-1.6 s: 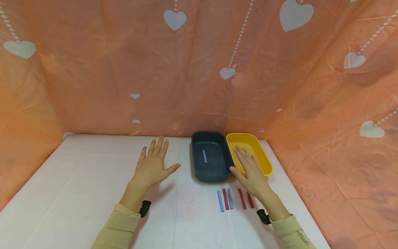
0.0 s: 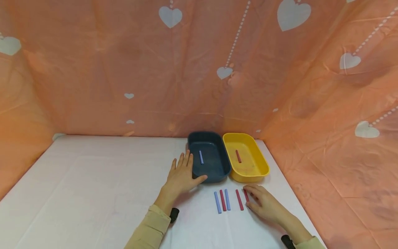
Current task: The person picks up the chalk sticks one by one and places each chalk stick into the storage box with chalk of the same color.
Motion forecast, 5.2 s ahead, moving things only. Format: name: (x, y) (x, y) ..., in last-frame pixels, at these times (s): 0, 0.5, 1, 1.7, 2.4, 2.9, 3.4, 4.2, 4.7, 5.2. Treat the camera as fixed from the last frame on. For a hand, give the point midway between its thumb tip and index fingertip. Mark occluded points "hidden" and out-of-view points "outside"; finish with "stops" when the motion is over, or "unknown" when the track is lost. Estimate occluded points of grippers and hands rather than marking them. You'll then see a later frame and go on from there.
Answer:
red chalk stick: (247, 198) (247, 197) (246, 198) (246, 197) (243, 180) (246, 166) (245, 159) (243, 157) stops
right hand: (243, 196) (241, 195) (241, 195) (240, 192) (239, 177) (241, 162) (241, 155) (240, 154) stops

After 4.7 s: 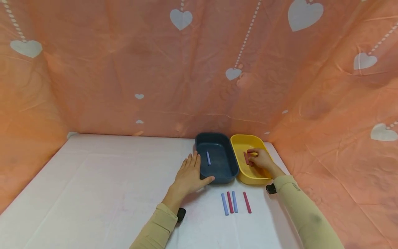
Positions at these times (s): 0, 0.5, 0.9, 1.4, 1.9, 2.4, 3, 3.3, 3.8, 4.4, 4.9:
right hand: (246, 156) (246, 156) (245, 156) (246, 158) (247, 157) (247, 162) (242, 186) (240, 193) stops

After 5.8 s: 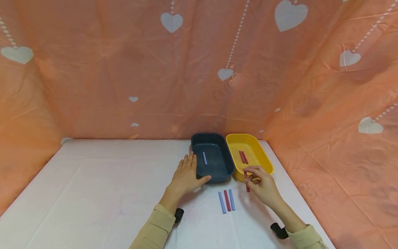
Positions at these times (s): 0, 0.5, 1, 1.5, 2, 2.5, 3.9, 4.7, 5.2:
red chalk stick: (247, 182) (253, 169) (253, 161) (253, 158) (250, 157) stops
right hand: (242, 176) (249, 164) (250, 155) (248, 154) (246, 153) (244, 154) (245, 154) (244, 159) (241, 174)

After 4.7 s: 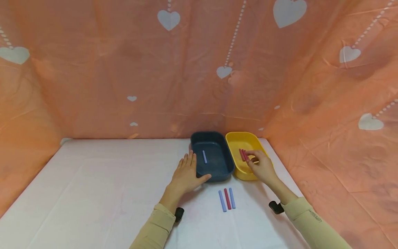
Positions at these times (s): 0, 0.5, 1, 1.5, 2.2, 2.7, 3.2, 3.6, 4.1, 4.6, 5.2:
blue chalk stick: (232, 198) (232, 198) (232, 198) (232, 198) (232, 198) (232, 198) (232, 197) (233, 194) (233, 180) (227, 168) (219, 159)
right hand: (244, 158) (240, 172) (231, 187) (229, 193) (228, 195) (228, 194) (228, 194) (230, 188) (230, 175) (225, 163) (216, 153)

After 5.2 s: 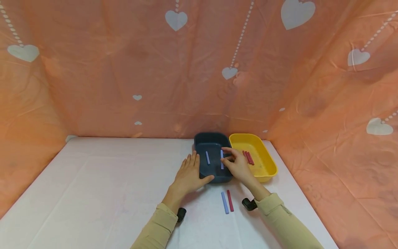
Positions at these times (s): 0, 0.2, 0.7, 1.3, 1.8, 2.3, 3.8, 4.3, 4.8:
blue chalk stick: (222, 160) (220, 158) (215, 156) (212, 157) stops
right hand: (219, 154) (217, 153) (212, 151) (209, 153) (208, 154) (208, 154) (225, 163) (230, 181) (226, 196)

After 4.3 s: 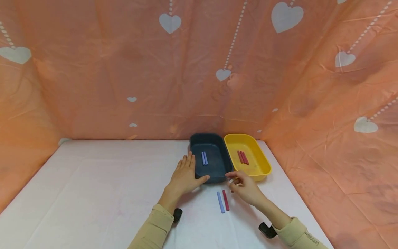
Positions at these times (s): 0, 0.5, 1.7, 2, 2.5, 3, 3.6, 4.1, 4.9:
red chalk stick: (226, 201) (226, 201) (226, 200) (226, 199) (227, 196) (232, 189) (237, 174) (239, 163) (241, 155)
right hand: (225, 181) (222, 196) (221, 197) (221, 196) (223, 194) (227, 183) (233, 168) (236, 157) (237, 150)

